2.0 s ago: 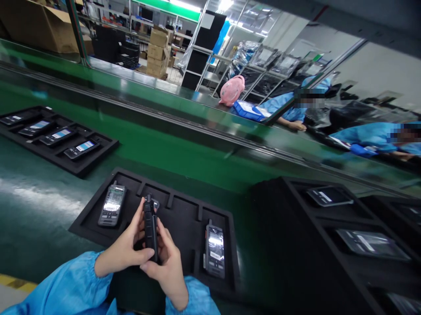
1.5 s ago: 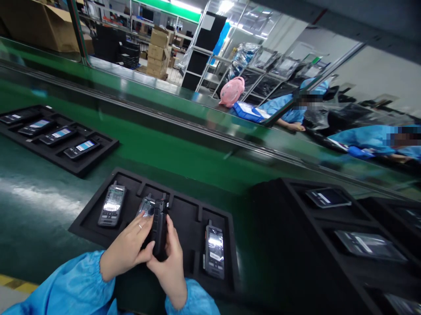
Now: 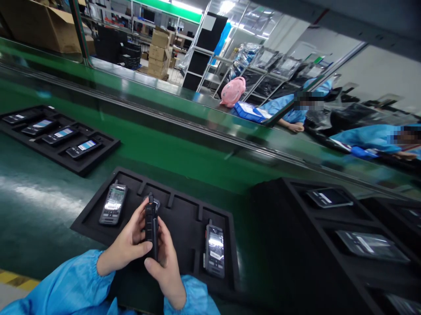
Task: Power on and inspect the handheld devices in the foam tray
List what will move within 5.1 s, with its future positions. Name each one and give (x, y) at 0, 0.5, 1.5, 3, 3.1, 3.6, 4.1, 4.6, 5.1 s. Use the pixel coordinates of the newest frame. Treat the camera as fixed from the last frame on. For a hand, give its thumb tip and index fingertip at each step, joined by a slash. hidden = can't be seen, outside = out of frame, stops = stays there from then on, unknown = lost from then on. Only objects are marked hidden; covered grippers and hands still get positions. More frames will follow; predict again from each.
black handheld device: (151, 229) (154, 228) (154, 228) (163, 228) (164, 228) (166, 228) (163, 227) (155, 231) (156, 230)
left hand: (153, 241)/(148, 198) (152, 242)/(146, 200) (153, 243)/(148, 202) (153, 243)/(157, 240) (154, 243)/(157, 239) (153, 242)/(157, 236) (147, 239)/(152, 231) (150, 238)/(152, 205) (154, 239)/(153, 200)
right hand: (144, 259)/(157, 218) (150, 255)/(159, 218) (148, 254)/(157, 221) (153, 245)/(171, 216) (153, 245)/(172, 217) (153, 243)/(174, 217) (152, 247)/(172, 217) (145, 257)/(163, 219) (148, 255)/(163, 219)

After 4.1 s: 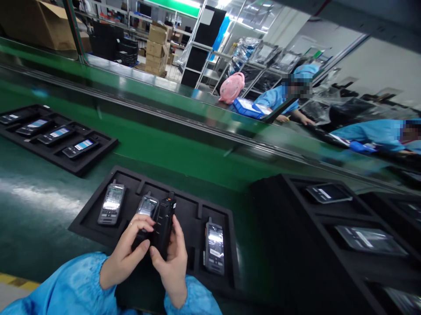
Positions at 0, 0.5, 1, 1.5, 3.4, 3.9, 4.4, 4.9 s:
black handheld device: (162, 227) (154, 230) (155, 229) (155, 230) hidden hidden (170, 300) (169, 295)
left hand: (146, 238)/(151, 230) (149, 238)/(150, 204) (153, 239)/(151, 200) (153, 245)/(149, 203) unknown
right hand: (151, 246)/(171, 216) (145, 257)/(162, 218) (147, 255)/(162, 218) (148, 254)/(160, 219) unknown

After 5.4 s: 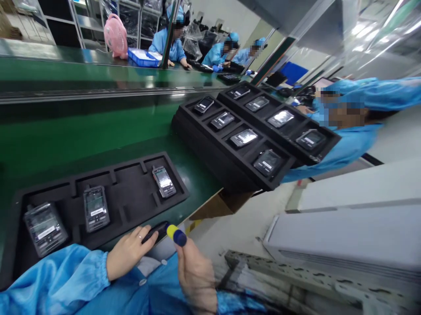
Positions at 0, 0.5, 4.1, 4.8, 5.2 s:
black handheld device: (154, 234) (154, 234) (81, 238) (77, 225) (77, 225)
left hand: (142, 241)/(156, 234) (143, 241)/(156, 234) (77, 239)/(70, 207) (60, 211)/(44, 202) (67, 204)/(62, 194)
right hand: (178, 243)/(173, 231) (177, 239)/(172, 229) (86, 242)/(65, 217) (81, 249)/(79, 205) (75, 254)/(79, 205)

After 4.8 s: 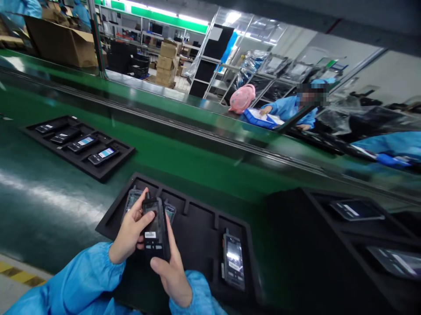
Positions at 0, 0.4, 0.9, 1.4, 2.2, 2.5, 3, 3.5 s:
black handheld device: (155, 230) (154, 229) (163, 232) (164, 232) (163, 232) (163, 232) (163, 232) (168, 231)
left hand: (156, 211)/(144, 190) (158, 207)/(153, 193) (161, 230)/(170, 207) (158, 238)/(172, 214) (155, 241)/(166, 209) (157, 240)/(166, 207) (155, 238)/(167, 209) (160, 237)/(161, 200)
right hand: (153, 259)/(162, 214) (152, 261)/(162, 213) (146, 254)/(167, 221) (147, 252)/(167, 223) (150, 252)/(163, 226) (149, 252)/(164, 224) (151, 252)/(166, 223) (152, 254)/(172, 223)

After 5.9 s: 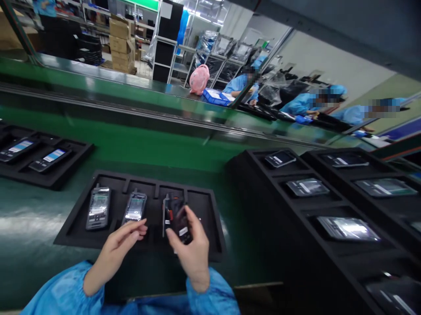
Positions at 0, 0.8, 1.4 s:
black handheld device: (180, 220) (119, 218) (115, 218)
left hand: (138, 232)/(145, 222) (121, 212)/(121, 208) (114, 214)/(115, 205)
right hand: (171, 225)/(186, 205) (137, 233)/(134, 232) (134, 235)/(130, 227)

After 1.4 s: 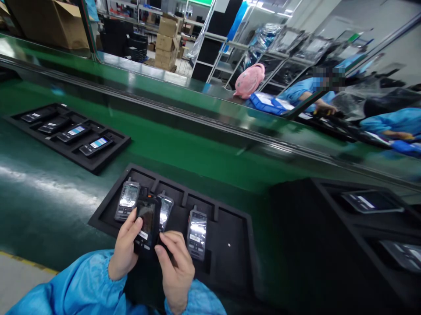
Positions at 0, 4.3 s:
black handheld device: (147, 225) (163, 223)
left hand: (142, 215)/(142, 204) (158, 228)/(152, 193)
right hand: (158, 244)/(156, 235) (162, 242)/(165, 216)

